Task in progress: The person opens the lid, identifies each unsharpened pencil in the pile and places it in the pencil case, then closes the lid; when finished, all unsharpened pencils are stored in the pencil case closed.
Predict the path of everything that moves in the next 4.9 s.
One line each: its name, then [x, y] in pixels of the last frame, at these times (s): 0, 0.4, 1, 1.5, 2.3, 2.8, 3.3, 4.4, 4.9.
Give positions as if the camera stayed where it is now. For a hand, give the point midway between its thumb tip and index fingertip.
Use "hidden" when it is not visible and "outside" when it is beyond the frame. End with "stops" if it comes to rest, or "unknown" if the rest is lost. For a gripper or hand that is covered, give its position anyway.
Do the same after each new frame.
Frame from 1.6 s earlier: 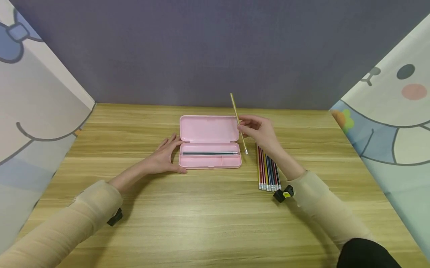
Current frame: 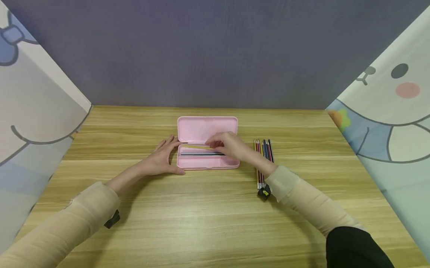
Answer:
black patterned pencil: hidden hidden hidden [274, 164] [274, 164] [274, 164] [274, 164] [276, 163] [278, 153]

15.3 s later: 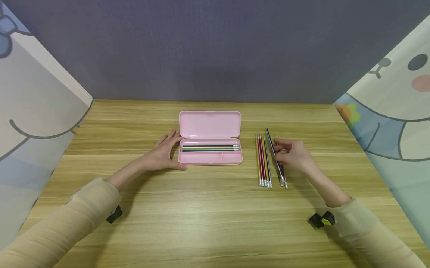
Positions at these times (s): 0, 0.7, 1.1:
blue striped pencil: [275, 155] [264, 138] [242, 127]
right hand: [276, 149] [264, 135] [244, 126]

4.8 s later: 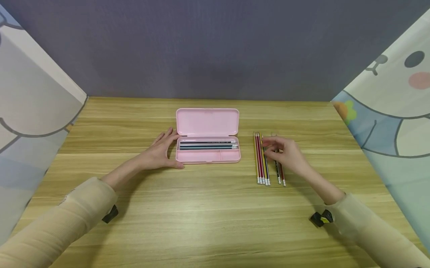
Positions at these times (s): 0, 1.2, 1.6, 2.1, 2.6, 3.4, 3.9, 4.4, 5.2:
yellow pencil: [264, 159] [264, 159] [265, 159] [264, 159] [265, 158] [265, 159] [265, 160] [268, 156] [261, 133]
right hand: [265, 148] [270, 153] [267, 153] [267, 152] [266, 153] [267, 154] [267, 152] [270, 149] [264, 128]

